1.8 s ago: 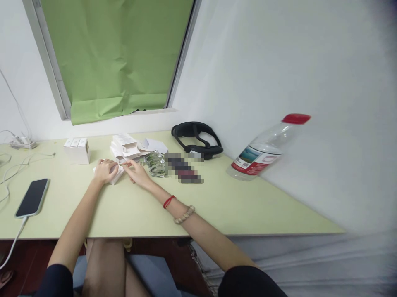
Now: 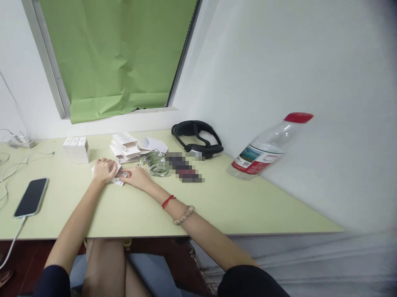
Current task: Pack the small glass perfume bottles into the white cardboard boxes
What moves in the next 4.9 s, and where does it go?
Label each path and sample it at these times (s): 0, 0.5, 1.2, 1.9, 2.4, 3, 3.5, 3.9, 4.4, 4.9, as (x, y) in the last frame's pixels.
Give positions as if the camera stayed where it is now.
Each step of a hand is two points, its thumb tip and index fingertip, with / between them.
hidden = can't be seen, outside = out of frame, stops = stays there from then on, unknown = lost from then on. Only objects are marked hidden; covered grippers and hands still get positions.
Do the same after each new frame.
small white cardboard box: (106, 172) (105, 168) (102, 169) (99, 169) (102, 167) (100, 167) (100, 167) stops
small gold piece: hidden hidden hidden hidden hidden hidden (124, 175) (125, 171) (126, 170) (133, 166)
left hand: (116, 164)/(114, 169) (129, 170)/(127, 171) (124, 166)/(122, 171) (119, 163)/(117, 169) (127, 168)/(127, 168) (120, 164)/(117, 172) (119, 165)/(116, 172) (115, 164)/(113, 171) stops
right hand: (120, 177)/(120, 174) (125, 175)/(126, 177) (121, 178)/(125, 180) (119, 178)/(120, 174) (124, 178)/(123, 180) (122, 180)/(125, 184) (127, 179)/(126, 180) (129, 175)/(125, 173) (125, 173)/(123, 167) (131, 167)/(129, 164)

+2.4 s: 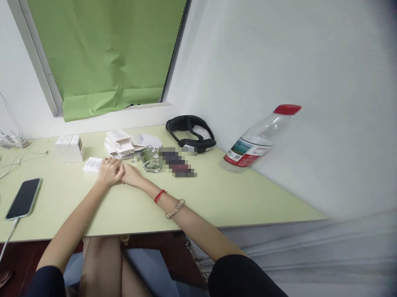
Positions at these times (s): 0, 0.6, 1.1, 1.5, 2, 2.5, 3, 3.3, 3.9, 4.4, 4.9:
small gold piece: hidden hidden (118, 173) (118, 169) (119, 168) (126, 163) (128, 161) stops
left hand: (121, 166)/(122, 166) (115, 162)/(112, 170) (113, 163)/(111, 170) (109, 162)/(108, 170) (111, 163)/(108, 171) (110, 163)/(108, 172) (110, 161)/(112, 164) (114, 164)/(112, 170) stops
right hand: (118, 175)/(117, 178) (116, 178)/(120, 181) (121, 177)/(121, 178) (123, 173)/(120, 171) (119, 171)/(118, 165) (126, 165)/(124, 162) (116, 171)/(115, 168) (112, 176)/(113, 173) (115, 174)/(115, 171) (126, 167)/(128, 170) (129, 164)/(127, 165)

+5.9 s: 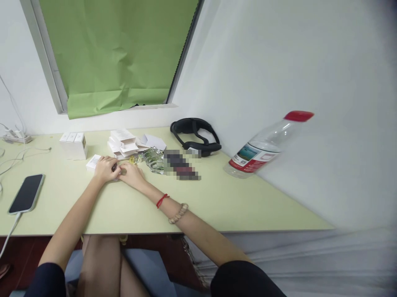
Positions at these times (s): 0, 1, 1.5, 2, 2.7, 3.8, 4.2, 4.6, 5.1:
coiled greenish cord with gold ends: hidden (121, 169) (119, 170) (119, 170) (119, 170) (123, 172) (127, 171) (134, 169) (135, 169)
left hand: (117, 167)/(119, 164) (115, 164)/(119, 163) (109, 162)/(112, 161) (114, 167)/(116, 160) (114, 169)/(118, 159) (108, 161)/(108, 161) stops
right hand: (115, 174)/(117, 173) (118, 175)/(122, 174) (120, 173)/(125, 173) (119, 175)/(121, 174) (118, 177)/(122, 175) (125, 166)/(132, 169) (129, 164)/(136, 167) (136, 159)/(138, 159) (130, 157)/(130, 153)

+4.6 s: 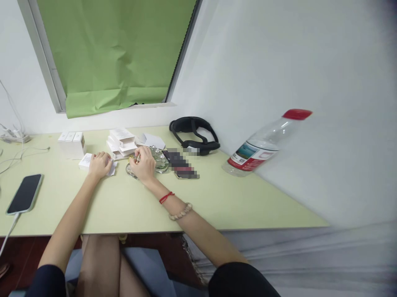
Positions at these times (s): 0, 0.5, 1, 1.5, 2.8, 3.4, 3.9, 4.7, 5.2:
coiled greenish cord with gold ends: (133, 168) (134, 168) (129, 168) (126, 168) (154, 165) (157, 166) stops
right hand: (135, 159)/(137, 158) (129, 157)/(129, 153) unknown

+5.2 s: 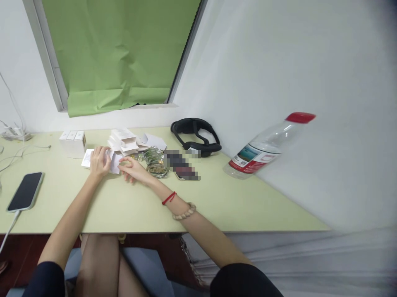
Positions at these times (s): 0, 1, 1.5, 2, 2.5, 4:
folded white paper leaflet: hidden (120, 162) (120, 162) (116, 163) hidden (154, 138)
small white paper card: hidden hidden hidden (128, 162) hidden (161, 144)
left hand: (108, 156)/(110, 152) (113, 161)/(118, 156) (115, 161)/(119, 155) (105, 155)/(107, 157) (107, 156)/(109, 160) (115, 159)/(116, 162)
right hand: (117, 167)/(119, 163) (116, 167)/(121, 164) (119, 166)/(121, 169) (127, 162)/(136, 168) unknown

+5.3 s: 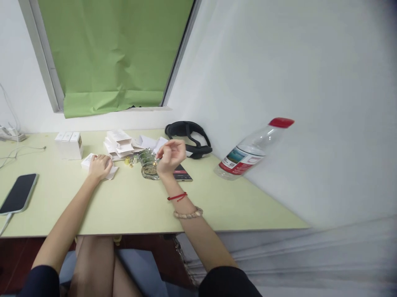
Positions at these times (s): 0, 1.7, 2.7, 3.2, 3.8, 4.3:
small white cardboard box: (97, 165) (115, 156) (109, 164) (109, 170) (104, 155) (116, 145)
left hand: (111, 160)/(110, 163) (107, 163)/(106, 161) (93, 152)/(98, 160) (104, 155)/(105, 162) (82, 153)/(90, 150) (83, 154)/(89, 152)
right hand: (163, 147)/(164, 147) (130, 158)/(119, 150) (121, 164)/(115, 150) (115, 171)/(112, 157) (122, 161)/(118, 158) (132, 154)/(129, 147)

